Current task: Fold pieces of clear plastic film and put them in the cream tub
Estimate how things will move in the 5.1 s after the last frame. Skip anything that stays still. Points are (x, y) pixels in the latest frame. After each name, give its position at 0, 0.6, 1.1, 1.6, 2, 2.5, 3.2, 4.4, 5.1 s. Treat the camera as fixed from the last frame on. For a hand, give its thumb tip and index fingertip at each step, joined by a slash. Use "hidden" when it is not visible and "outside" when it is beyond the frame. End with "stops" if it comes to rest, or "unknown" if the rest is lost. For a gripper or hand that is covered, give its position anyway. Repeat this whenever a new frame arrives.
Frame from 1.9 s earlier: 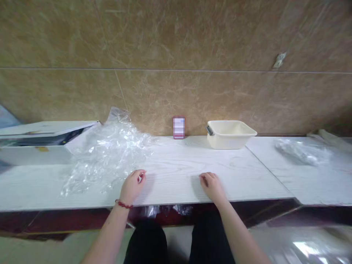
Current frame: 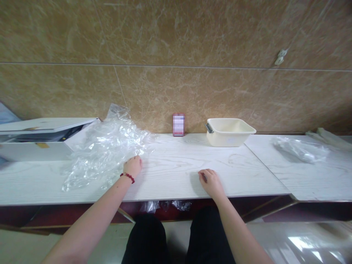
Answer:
clear plastic film piece: (139, 155) (151, 157) (165, 175) (175, 169) (171, 159) (180, 130) (183, 155) stops
left hand: (141, 160)/(140, 161) (157, 159)/(158, 162) (165, 164)/(166, 172) (162, 157)/(162, 153) (167, 136)/(165, 137) (170, 118)/(171, 117) (174, 167)/(174, 167) (191, 176)/(191, 164) (191, 175)/(191, 164)
right hand: (202, 175)/(199, 175) (177, 160)/(176, 147) (173, 167)/(166, 158) (185, 151)/(186, 151) (185, 131)/(187, 133) (192, 116)/(195, 118) (195, 166)/(194, 165) (187, 152)/(186, 153) (184, 139)/(183, 140)

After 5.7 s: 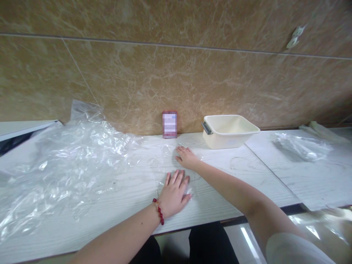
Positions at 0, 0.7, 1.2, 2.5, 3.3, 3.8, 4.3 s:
left hand: (192, 195)/(190, 178) (153, 161)/(148, 158) (156, 159)/(155, 159) (158, 167)/(160, 165) (162, 173)/(164, 166) (162, 176)/(163, 165) (160, 181)/(159, 167)
right hand: (177, 157)/(176, 150) (169, 173)/(166, 167) (169, 171)/(167, 163) (177, 165)/(172, 166) (179, 166)/(174, 168) (169, 184)/(169, 168) (171, 182)/(170, 166)

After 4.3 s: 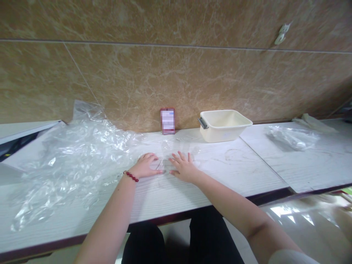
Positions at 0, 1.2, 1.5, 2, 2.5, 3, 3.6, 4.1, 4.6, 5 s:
clear plastic film piece: (172, 161) (172, 161) (173, 161) (177, 163) (181, 160) (183, 159) (183, 159) (179, 158) (176, 166) (175, 171)
left hand: (161, 172)/(159, 160) (163, 164)/(165, 158) (163, 168)/(164, 158) (167, 167)/(168, 159) (171, 153)/(171, 147) (186, 150)/(186, 152) (184, 153)/(185, 150) (163, 179)/(164, 172) (160, 186)/(160, 187) (162, 194)/(161, 195)
right hand: (170, 173)/(169, 159) (175, 171)/(174, 160) (186, 159)/(186, 152) (197, 150)/(197, 150) (193, 153)/(194, 145) (190, 156)/(189, 150) (192, 157)/(189, 153) (196, 154)/(193, 149) (193, 186)/(190, 174) (192, 191)/(187, 171)

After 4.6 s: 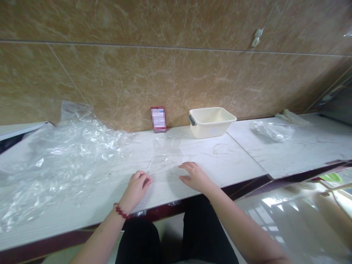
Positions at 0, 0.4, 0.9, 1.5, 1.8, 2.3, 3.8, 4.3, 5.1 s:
clear plastic film piece: (166, 161) (164, 165) (161, 176) (162, 172) (162, 166) (162, 155) (164, 158) stops
left hand: (151, 180)/(150, 181) (151, 186)/(150, 187) (154, 214)/(159, 197) (151, 193)/(153, 193) (151, 174)/(152, 173) (151, 152)/(150, 154) (162, 155)/(165, 149) (156, 156)/(149, 150) (172, 169)/(167, 156)
right hand: (181, 178)/(179, 167) (180, 183)/(176, 165) (181, 179)/(172, 176) (182, 179)/(174, 176) (179, 167)/(175, 167) (176, 154)/(177, 154) unknown

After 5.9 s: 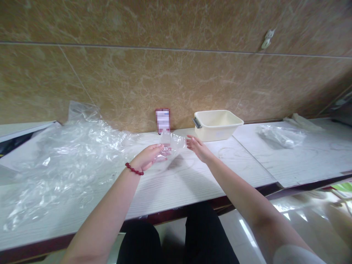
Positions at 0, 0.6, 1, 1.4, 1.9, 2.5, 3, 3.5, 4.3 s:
clear plastic film piece: (172, 146) (165, 156) (164, 157) (166, 157) (166, 156) (166, 154) stops
left hand: (165, 146)/(170, 146) (159, 149)/(163, 148) (158, 154)/(162, 150) (158, 154)/(161, 151) (154, 149)/(158, 150) (158, 154)/(160, 147) (158, 157)/(161, 148) (158, 160)/(161, 149) (158, 159)/(160, 145)
right hand: (192, 138)/(186, 135) (174, 153)/(172, 153) (175, 153)/(172, 150) (176, 151)/(172, 149) (177, 153)/(177, 151) (175, 156)/(173, 145) (174, 159)/(171, 148) (175, 152)/(173, 146) (173, 150)/(177, 148)

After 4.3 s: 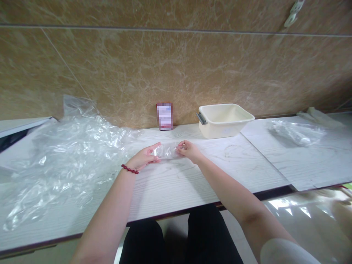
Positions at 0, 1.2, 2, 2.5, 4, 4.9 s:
clear plastic film piece: (167, 152) (170, 145) (169, 151) (169, 154) (185, 135) hidden
left hand: (159, 159)/(161, 144) (164, 157)/(160, 138) (165, 150)/(164, 139) (166, 152)/(166, 141) (167, 152)/(162, 137) (170, 153)/(173, 146)
right hand: (175, 149)/(179, 146) (180, 142)/(179, 143) (175, 146)/(176, 149) (173, 150)/(174, 153) (189, 129)/(188, 130) unknown

